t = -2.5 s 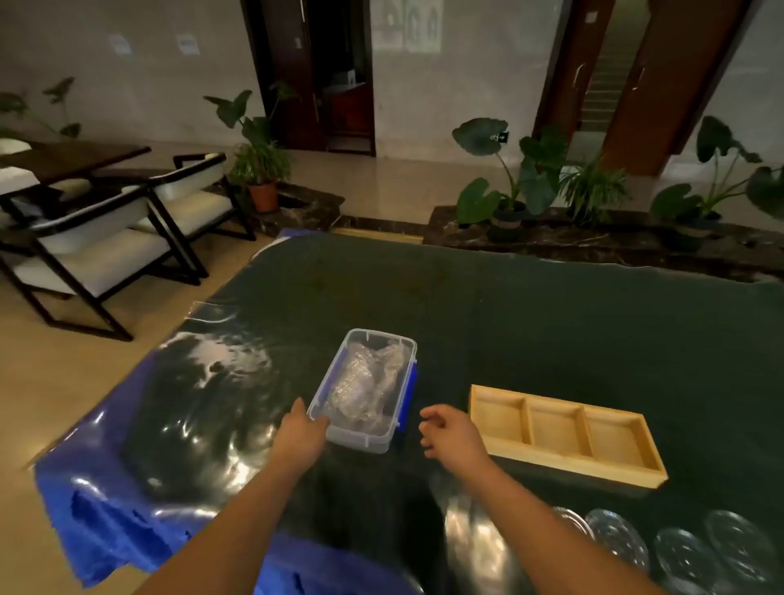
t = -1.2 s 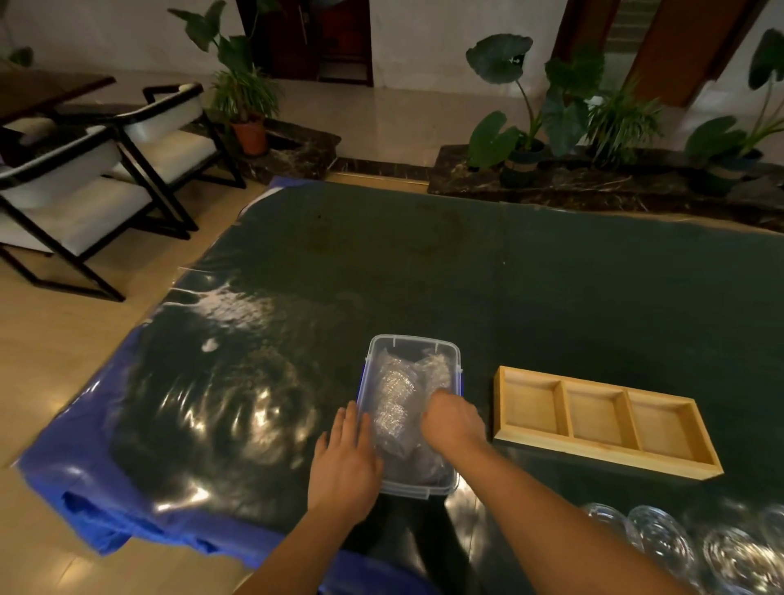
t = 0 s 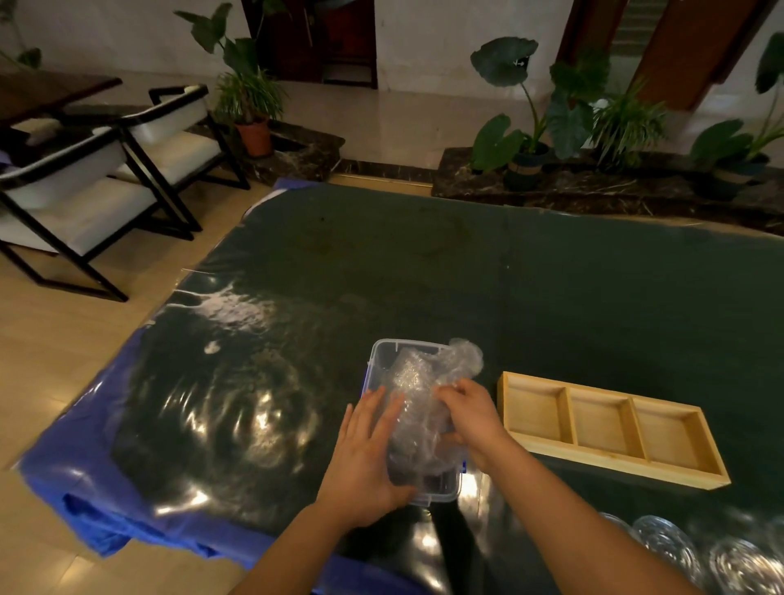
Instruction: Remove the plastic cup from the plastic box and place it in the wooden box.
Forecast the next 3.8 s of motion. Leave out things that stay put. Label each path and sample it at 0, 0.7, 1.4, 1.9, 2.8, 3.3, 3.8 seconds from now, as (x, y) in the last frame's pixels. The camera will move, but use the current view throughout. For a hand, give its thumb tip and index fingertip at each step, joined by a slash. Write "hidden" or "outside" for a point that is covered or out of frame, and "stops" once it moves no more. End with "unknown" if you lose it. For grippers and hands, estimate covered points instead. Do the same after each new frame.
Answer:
clear plastic bag: (426, 405) (426, 400) (438, 423) (447, 430) (470, 400) (455, 398) (473, 382)
left hand: (424, 489)/(400, 392) (404, 380)/(416, 385) (428, 345)/(428, 354) (429, 356)/(420, 365) (406, 331)/(413, 343) (392, 384)/(390, 359) (340, 393)/(358, 389)
right hand: (437, 390)/(433, 392) (456, 384)/(464, 352) (481, 360)/(476, 320) (491, 342)/(494, 342) (471, 300)/(485, 314) (493, 298)/(515, 315) (487, 259)/(495, 279)

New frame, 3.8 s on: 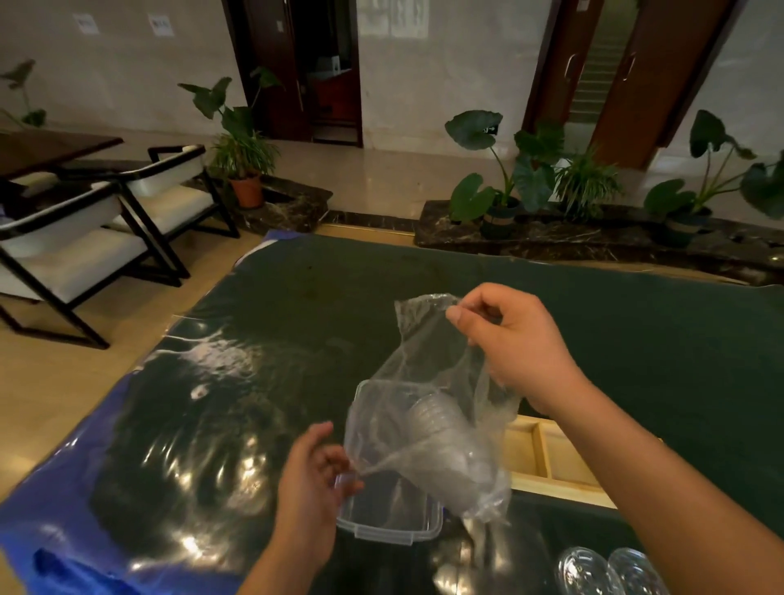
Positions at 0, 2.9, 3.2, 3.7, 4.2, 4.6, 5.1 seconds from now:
clear plastic bag: (441, 411) (467, 459) (443, 433) (421, 414) (400, 381) (386, 363) (378, 366)
stack of clear plastic cup lids: hidden hidden (439, 399) (501, 382) (573, 360) (531, 418) (509, 444)
left hand: (325, 429)/(342, 425) (388, 431)/(405, 445) (368, 419)/(395, 433) (361, 408)/(392, 422) (340, 408)/(371, 408) (344, 404)/(376, 398) (331, 416)/(365, 408)
right hand: (449, 306)/(456, 323) (434, 433)/(433, 422) (448, 397)/(458, 380) (517, 382)/(519, 365) (588, 367)/(589, 366) (544, 416)/(553, 419) (518, 431)/(534, 421)

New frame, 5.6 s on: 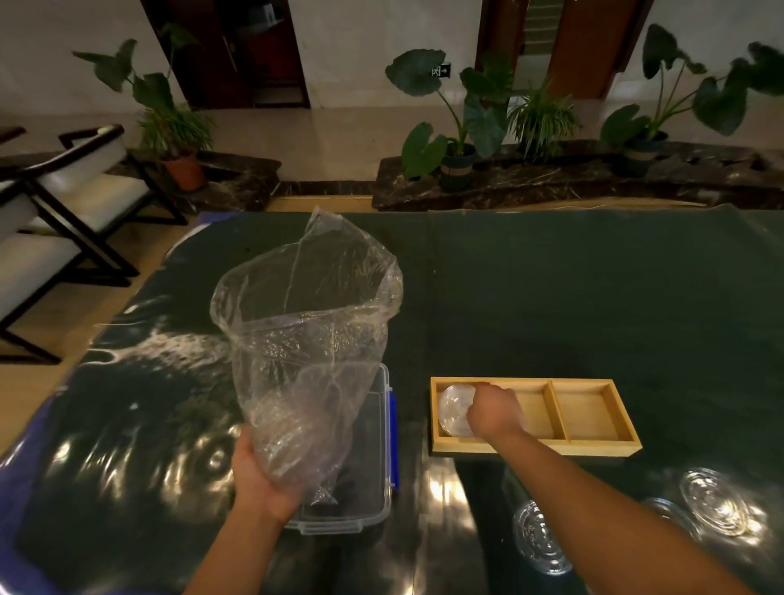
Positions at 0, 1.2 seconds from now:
clear plastic bag: (306, 350) (357, 363)
left hand: (259, 415)/(293, 407) (292, 407)/(326, 401)
right hand: (476, 413)/(477, 397) (514, 350)/(509, 337)

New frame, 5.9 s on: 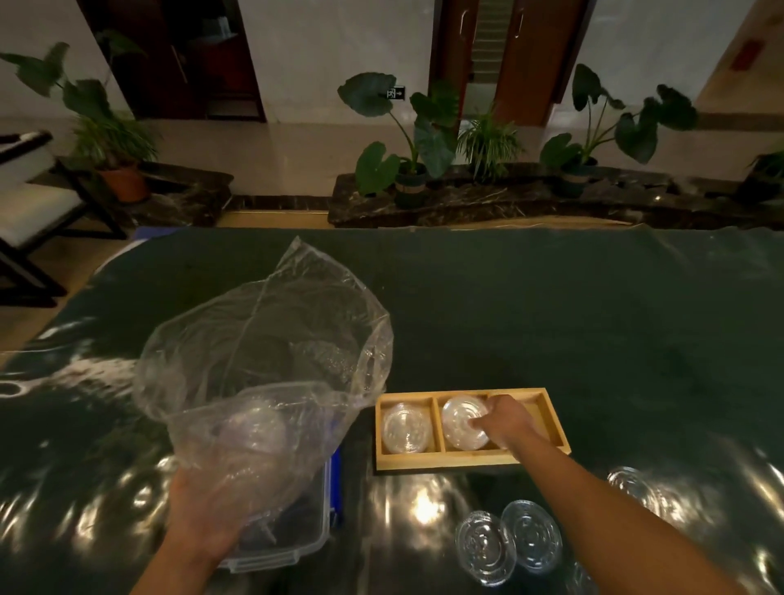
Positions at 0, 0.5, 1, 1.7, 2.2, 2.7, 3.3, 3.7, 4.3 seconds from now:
clear plastic bag: hidden (274, 378) (317, 363) (365, 401) (411, 439) (414, 436) (414, 447) (409, 450) (330, 413)
stack of clear plastic cup lids: hidden (263, 427) (267, 430) (279, 453) (284, 477) (265, 493) (269, 496) (307, 475) (407, 390)
right hand: (468, 420)/(482, 409) (474, 414)/(478, 399) (469, 420)/(481, 404) (370, 381)/(350, 373) (321, 435)/(329, 415) (322, 492)/(299, 434) (332, 478)/(327, 444) (352, 447)/(355, 420) (437, 375)/(439, 358)

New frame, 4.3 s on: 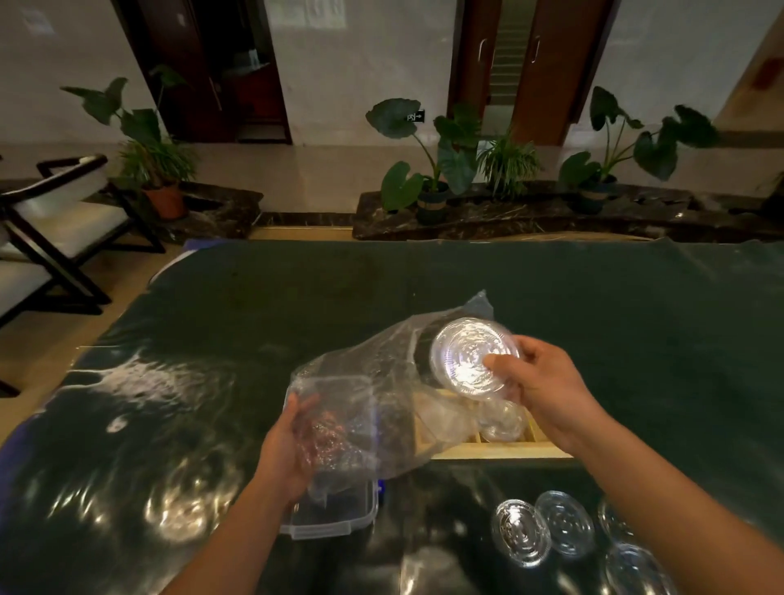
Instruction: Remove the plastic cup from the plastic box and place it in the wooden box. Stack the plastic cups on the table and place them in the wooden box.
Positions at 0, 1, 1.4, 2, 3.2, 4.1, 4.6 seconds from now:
clear plastic bag: (380, 399) (348, 386) (345, 393) (341, 398) (333, 361) (144, 439) (174, 441)
stack of clear plastic cup lids: (473, 357) (567, 401) (555, 415) stops
left hand: (299, 394)/(326, 398) (299, 398)/(324, 399) (299, 399)/(330, 403) (294, 401)/(327, 404) (270, 412)/(309, 413) (90, 511)/(106, 500) (187, 486)/(208, 486)
right hand: (484, 358)/(485, 345) (574, 398)/(588, 389) (574, 412)/(578, 404) (559, 405)/(572, 392) (382, 415)/(383, 387) (287, 444)/(280, 447) (324, 431)/(317, 429)

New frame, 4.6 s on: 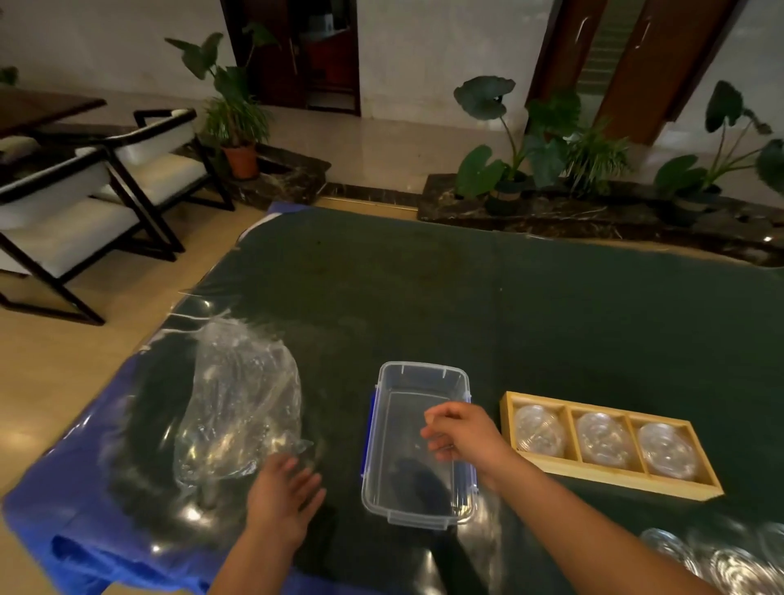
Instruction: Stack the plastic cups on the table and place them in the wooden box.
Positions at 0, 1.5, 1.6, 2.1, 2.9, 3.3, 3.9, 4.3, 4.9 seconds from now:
clear round plastic cup lid: (670, 555) (670, 555) (670, 555) (681, 593) (677, 585) (658, 588) (691, 570) (681, 566) (681, 569)
clear round plastic cup lid: hidden hidden hidden outside (774, 584) (745, 582) outside (782, 552) (738, 541)
clear round plastic cup lid: (741, 573) (741, 573) (741, 573) (741, 573) (741, 573) (748, 585) outside outside (743, 544)
clear round plastic cup lid: (773, 546) (773, 546) (773, 546) (773, 546) (773, 546) (773, 546) (773, 546) (782, 557) (737, 546)
left hand: (291, 450)/(305, 452) (599, 543)/(583, 506) (622, 551)/(587, 504) outside/(612, 526) (636, 564)/(625, 547) (619, 572)/(609, 553) (634, 530)/(638, 535) (613, 516)/(622, 528) (621, 521)/(634, 534)
right hand: (432, 423)/(424, 419) (703, 569)/(698, 557) outside outside outside (764, 593)/(783, 582) outside outside (755, 551)/(764, 527)

